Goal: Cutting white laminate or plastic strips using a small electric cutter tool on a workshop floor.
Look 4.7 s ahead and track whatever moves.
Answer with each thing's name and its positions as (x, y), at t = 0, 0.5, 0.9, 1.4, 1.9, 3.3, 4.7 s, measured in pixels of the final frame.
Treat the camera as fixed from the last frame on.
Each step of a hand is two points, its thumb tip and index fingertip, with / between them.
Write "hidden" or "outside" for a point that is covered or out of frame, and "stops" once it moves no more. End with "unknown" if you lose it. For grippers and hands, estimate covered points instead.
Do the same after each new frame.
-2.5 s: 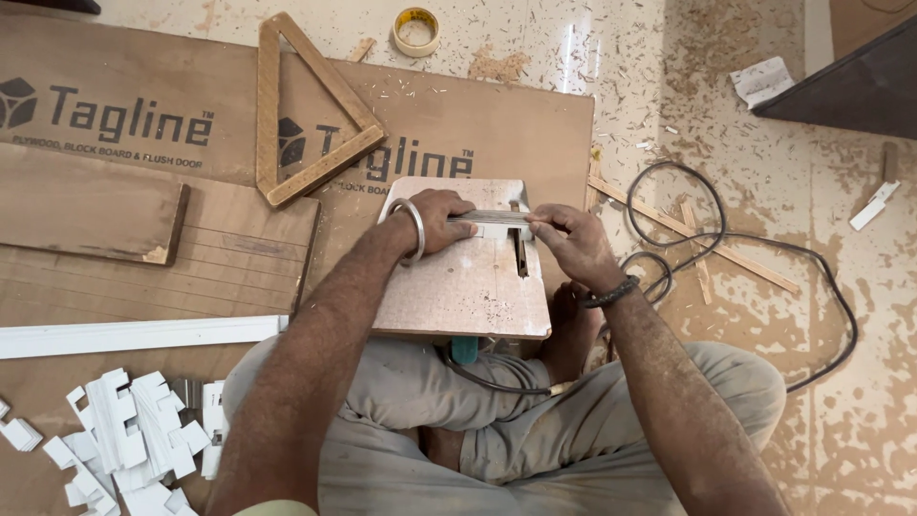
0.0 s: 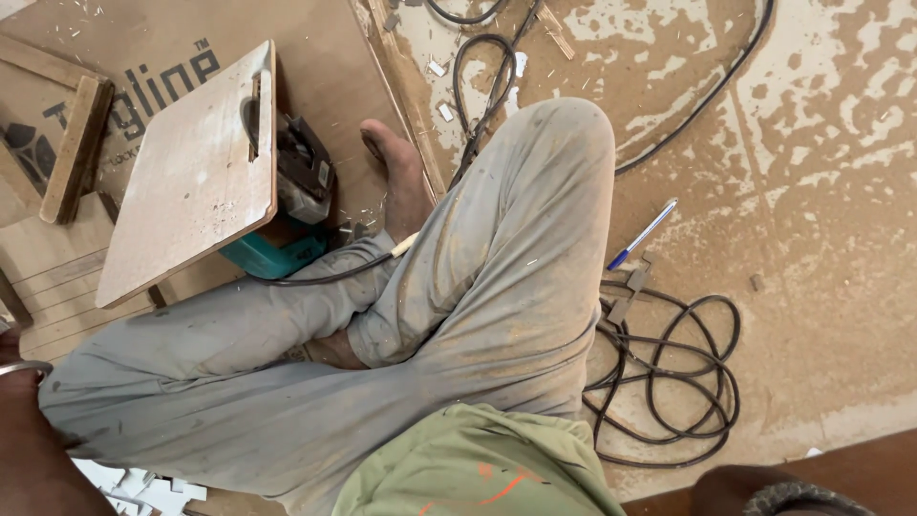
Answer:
stack of white laminate strips: hidden hidden hidden (37, 385) (227, 423) (202, 112) (235, 122)

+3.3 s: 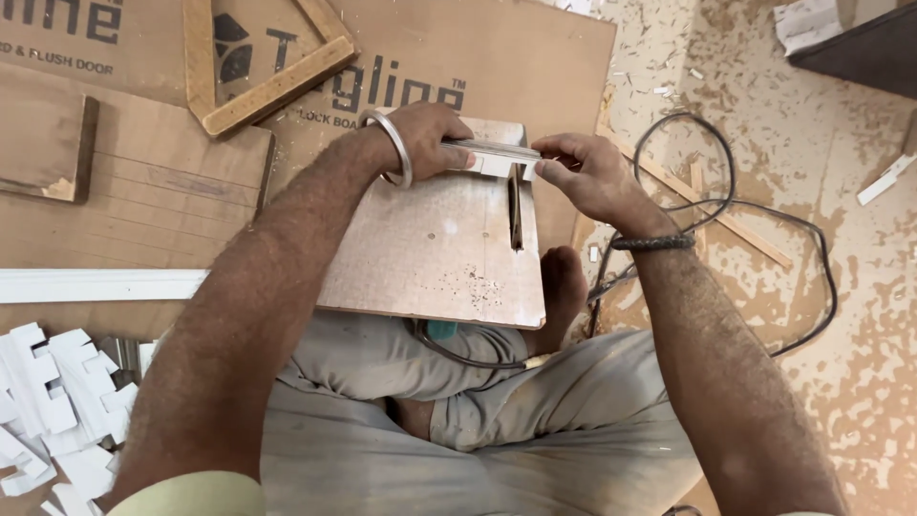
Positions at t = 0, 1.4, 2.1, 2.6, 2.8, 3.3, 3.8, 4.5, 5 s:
stack of white laminate strips: (484, 158) (492, 175) (493, 178) (493, 181) (494, 182) (495, 181) (489, 181) (492, 183) (496, 185)
left hand: (473, 165)/(464, 154) (481, 178)/(477, 168) (481, 181)/(477, 172) (478, 184)/(477, 173) (479, 183)/(476, 172) (479, 185)/(478, 173) (476, 185)/(475, 176) (475, 191)/(475, 178) (480, 193)/(475, 175)
right hand: (540, 167)/(536, 152) (548, 177)/(542, 170) (549, 184)/(543, 178) (547, 184)/(544, 177) (547, 184)/(543, 180) (547, 186)/(543, 177) (543, 183)/(539, 177) (544, 189)/(539, 176) (547, 195)/(545, 178)

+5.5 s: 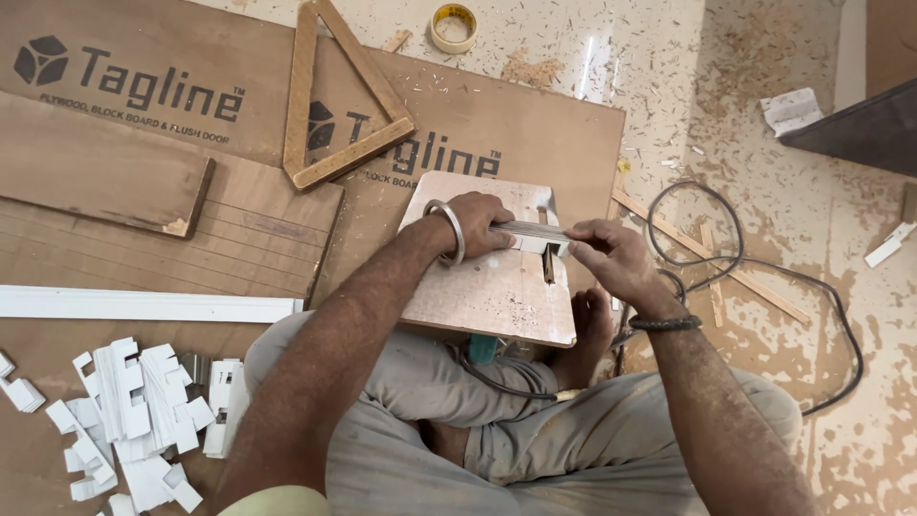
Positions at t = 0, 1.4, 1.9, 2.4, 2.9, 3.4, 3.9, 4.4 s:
stack of white laminate strips: (524, 236) (521, 233) (528, 244) (521, 241) (523, 241) (522, 236) (521, 239) (567, 228)
left hand: (511, 244)/(506, 233) (506, 241)/(499, 226) (514, 249)/(512, 229) (506, 248)/(502, 231) (507, 245)/(504, 226) (506, 242)/(504, 222) (508, 243)/(502, 226) (550, 226)/(532, 231)
right hand: (573, 247)/(571, 236) (566, 246)/(564, 234) (580, 260)/(578, 247) (569, 257)/(570, 241) (569, 256)/(569, 242) (567, 252)/(566, 237) (569, 252)/(567, 242) (647, 224)/(638, 236)

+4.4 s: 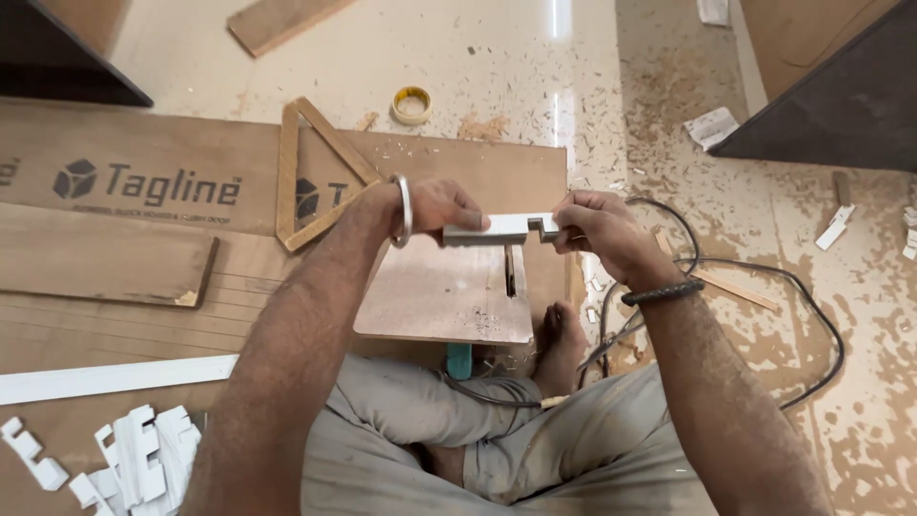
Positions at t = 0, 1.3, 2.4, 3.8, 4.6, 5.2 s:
stack of white laminate strips: (500, 228) outside (712, 466) (632, 437) (517, 241) (517, 250)
left hand: (485, 228)/(476, 237) outside (687, 497)/(682, 457) (623, 447)/(623, 409) (504, 241)/(502, 235) (504, 252)/(503, 248)
right hand: (560, 214)/(556, 224) outside (729, 481)/(703, 452) (658, 452)/(634, 414) (533, 245)/(535, 232) (536, 254)/(536, 240)

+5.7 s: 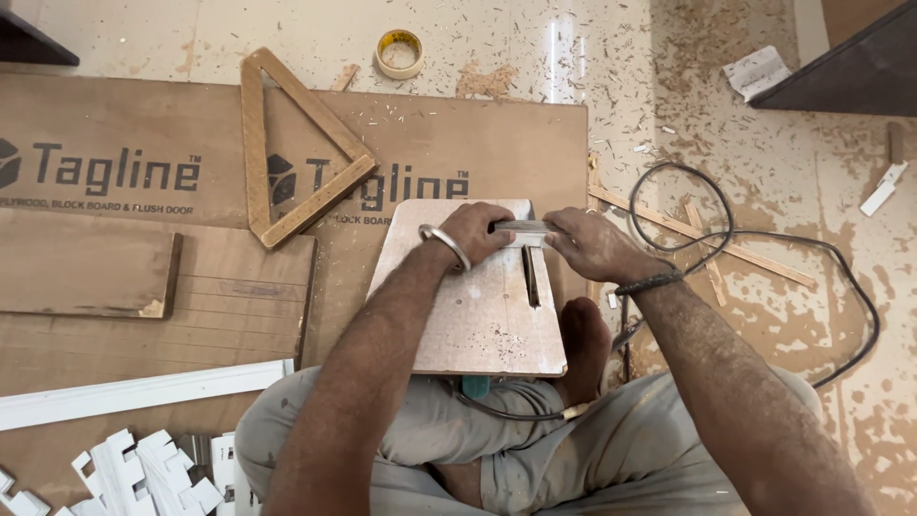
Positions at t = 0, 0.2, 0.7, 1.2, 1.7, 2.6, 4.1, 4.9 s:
stack of white laminate strips: (527, 234) (529, 234) (528, 237) (529, 238) (534, 251) (529, 202) (527, 227) (532, 240)
left hand: (513, 236)/(511, 225) (514, 237)/(512, 234) (515, 240)/(513, 239) (515, 241)/(512, 244) (517, 253)/(512, 252) (506, 202)/(500, 202) (506, 230)/(502, 230) (509, 239)/(504, 236)
right hand: (550, 239)/(549, 221) (550, 241)/(550, 222) (552, 245)/(551, 226) (552, 246)/(552, 228) (558, 259)/(557, 240) (553, 215)/(554, 194) (553, 237)/(551, 219) (555, 253)/(556, 229)

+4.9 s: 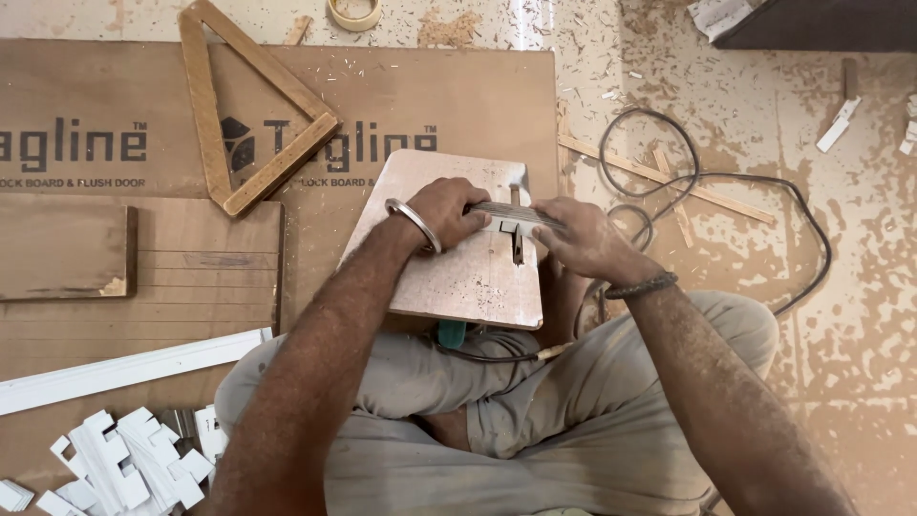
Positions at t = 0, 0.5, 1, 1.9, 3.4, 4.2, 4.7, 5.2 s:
stack of white laminate strips: (513, 219) (515, 223) (519, 206) (515, 195) (530, 235) (529, 191) (530, 197) (531, 198)
left hand: (488, 219)/(483, 215) (493, 225)/(484, 217) (494, 209)/(489, 202) (493, 193)/(491, 186) (510, 234)/(500, 234) (510, 186)/(507, 179) (509, 193)/(508, 185) (509, 195)/(505, 194)
right hand: (538, 232)/(537, 206) (546, 227)/(547, 208) (542, 211)/(547, 203) (538, 197)/(543, 192) (561, 242)/(567, 240) (556, 193)/(560, 193) (557, 202)/(562, 202) (557, 203)/(562, 200)

